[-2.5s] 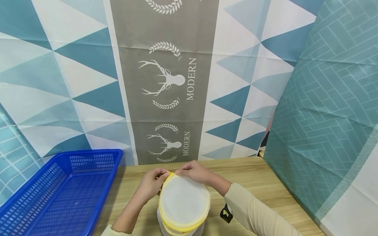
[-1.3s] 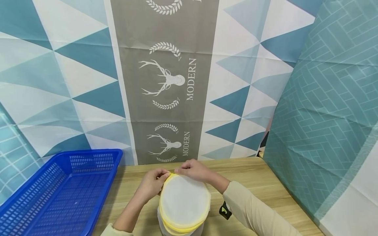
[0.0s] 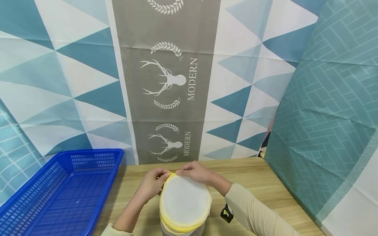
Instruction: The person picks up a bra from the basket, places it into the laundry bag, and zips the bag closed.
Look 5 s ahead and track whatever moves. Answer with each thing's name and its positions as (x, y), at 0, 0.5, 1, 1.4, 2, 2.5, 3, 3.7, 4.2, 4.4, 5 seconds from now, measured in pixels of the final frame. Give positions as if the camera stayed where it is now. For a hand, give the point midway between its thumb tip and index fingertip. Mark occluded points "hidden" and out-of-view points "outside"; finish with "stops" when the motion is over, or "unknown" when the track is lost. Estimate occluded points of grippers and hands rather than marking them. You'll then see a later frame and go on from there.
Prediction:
left hand: (167, 177) (167, 177) (168, 175) (170, 173) stops

